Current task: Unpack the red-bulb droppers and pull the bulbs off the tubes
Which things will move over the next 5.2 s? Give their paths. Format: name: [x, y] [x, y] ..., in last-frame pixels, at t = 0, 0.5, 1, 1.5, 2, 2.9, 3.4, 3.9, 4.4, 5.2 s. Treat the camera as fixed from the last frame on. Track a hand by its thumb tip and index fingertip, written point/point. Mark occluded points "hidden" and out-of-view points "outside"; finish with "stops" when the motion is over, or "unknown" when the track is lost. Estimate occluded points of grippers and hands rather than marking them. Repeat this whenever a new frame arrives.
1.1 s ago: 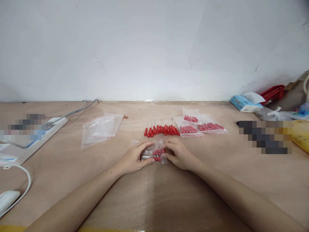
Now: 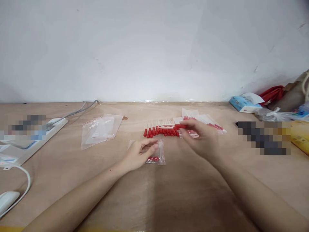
clear zip bag: [151, 154] [151, 154] [151, 154] [151, 154] [148, 152] [148, 153] [147, 154] [147, 154] [147, 154] [143, 158]
small bunch of red-bulb droppers: [173, 126] [143, 129] [143, 129] [142, 129] [142, 130] [142, 130] [142, 130] [142, 130] hidden hidden
red-bulb dropper: [150, 160] [150, 160] [150, 160] [150, 160] [150, 160] [149, 160] [181, 134] [154, 150] [142, 129] [141, 129]
left hand: [157, 145]/[159, 141] [149, 129]/[146, 128] [148, 128]/[143, 127] [146, 128]/[140, 126] [148, 155]/[151, 150] [150, 160]/[154, 149] [149, 167]/[157, 153] [157, 146]/[158, 146] [151, 128]/[145, 121] [146, 146]/[142, 142]
right hand: [183, 131]/[181, 125] [166, 153]/[161, 148] [170, 148]/[165, 144] [169, 149]/[165, 147] [162, 157]/[159, 156] [157, 163]/[156, 161] [188, 133]/[187, 135] [162, 164]/[157, 161] [163, 161]/[158, 151] [161, 167]/[158, 165]

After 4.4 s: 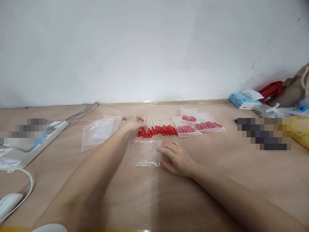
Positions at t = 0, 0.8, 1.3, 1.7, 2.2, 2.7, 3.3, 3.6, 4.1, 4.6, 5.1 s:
clear zip bag: [146, 153] [142, 158] [121, 130] [106, 132] [101, 134] stops
clear zip bag with red seal: [189, 115] [189, 115] [189, 115] [189, 115] [189, 115] [189, 114] [174, 161] [168, 161] [164, 156] [164, 155] [163, 159]
bunch of red-bulb droppers: [189, 117] [189, 117] [189, 117] [189, 117] [189, 117] [188, 116] [173, 164] [165, 164] [162, 157] [160, 157] [159, 160]
pair of red-bulb droppers: hidden hidden hidden hidden hidden hidden [171, 157] [165, 153] [162, 147] [161, 147] hidden
left hand: [150, 127]/[144, 121] [145, 145]/[142, 142] [116, 125]/[113, 126] [101, 131]/[96, 130] [159, 167]/[160, 168] [159, 167]/[160, 167] [171, 155]/[170, 149] [165, 154]/[164, 146] [155, 158]/[152, 146] [159, 151]/[155, 155] [157, 152]/[155, 153]
right hand: [162, 160]/[156, 151] [160, 166]/[157, 164] [164, 159]/[161, 156] [172, 138]/[171, 138] [191, 115]/[199, 117] [194, 114]/[196, 115] [180, 160]/[186, 150] [184, 147]/[187, 143] [164, 152]/[165, 148] [164, 151]/[163, 149] [157, 149]/[149, 147]

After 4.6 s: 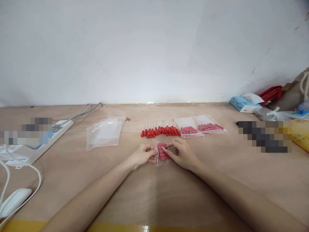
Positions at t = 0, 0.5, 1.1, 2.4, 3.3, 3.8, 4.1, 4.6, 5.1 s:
clear zip bag with red seal: [169, 153] [169, 157] [172, 155] [174, 157] [176, 156] [175, 156] stops
left hand: [163, 150]/[158, 154] [161, 151]/[159, 153] [161, 152]/[155, 153] [164, 153]/[159, 155] [164, 153]/[158, 144] [163, 155]/[160, 148] [165, 150]/[163, 151] [166, 149]/[160, 153] [159, 148]/[156, 152]
right hand: [167, 151]/[167, 149] [161, 148]/[153, 147] [161, 148]/[159, 150] [161, 149]/[159, 151] [162, 150]/[158, 152] [162, 150]/[160, 151] [162, 150]/[161, 152] [161, 149]/[157, 150] [160, 148]/[159, 149]

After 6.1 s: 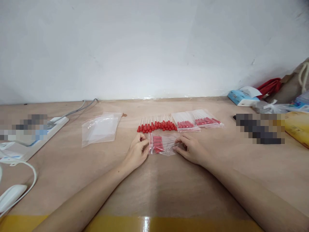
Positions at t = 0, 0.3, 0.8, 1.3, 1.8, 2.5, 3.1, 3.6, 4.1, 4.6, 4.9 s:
bunch of red-bulb droppers: [163, 148] [163, 148] [163, 146] [161, 146] [158, 145] [147, 146] [123, 154] [129, 126] [140, 124] [138, 123] [137, 123]
left hand: [150, 144]/[152, 148] [159, 152]/[160, 147] [156, 148]/[159, 146] [155, 148]/[162, 143] [151, 142]/[156, 140] [147, 148]/[147, 146] [125, 159]/[124, 157] [135, 124]/[131, 126] [148, 120]/[141, 121] [145, 122]/[140, 122] [144, 122]/[137, 122]

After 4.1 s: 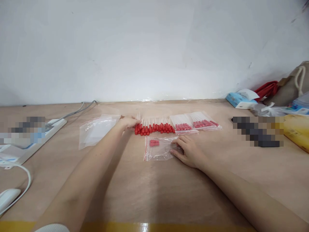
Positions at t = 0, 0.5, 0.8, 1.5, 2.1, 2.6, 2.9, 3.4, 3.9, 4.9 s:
pair of red-bulb droppers: [160, 143] [160, 143] [160, 143] [160, 143] [160, 143] [159, 145] [158, 148] [148, 143] [117, 118] [133, 128]
left hand: [146, 122]/[140, 124] [144, 124]/[138, 125] [142, 124]/[135, 125] [135, 129]/[133, 130] [151, 149]/[152, 144] [156, 154]/[157, 142] [153, 150]/[155, 149] [145, 143]/[144, 140] [115, 121]/[113, 117] [133, 134]/[132, 129]

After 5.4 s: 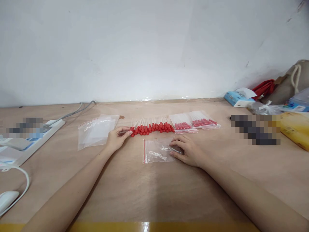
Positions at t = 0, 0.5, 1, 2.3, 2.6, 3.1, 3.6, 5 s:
clear zip bag with red seal: [160, 151] [160, 151] [160, 151] [102, 124] [100, 130] stops
zip bag of red-bulb droppers: [181, 122] [181, 122] [181, 122] [181, 122] [181, 121] [175, 133] [156, 162] [155, 165]
left hand: [133, 132]/[131, 130] [135, 135]/[133, 129] [139, 142]/[142, 139] [102, 132]/[99, 129] [102, 133]/[96, 127] [136, 144]/[138, 137] [166, 150]/[172, 147] [166, 151]/[168, 152]
right hand: [173, 153]/[170, 147] [173, 154]/[171, 147] [173, 154]/[170, 146] [187, 133]/[183, 126] [191, 129]/[187, 129] [190, 125]/[192, 129] [167, 149]/[170, 154] [167, 150]/[172, 155]

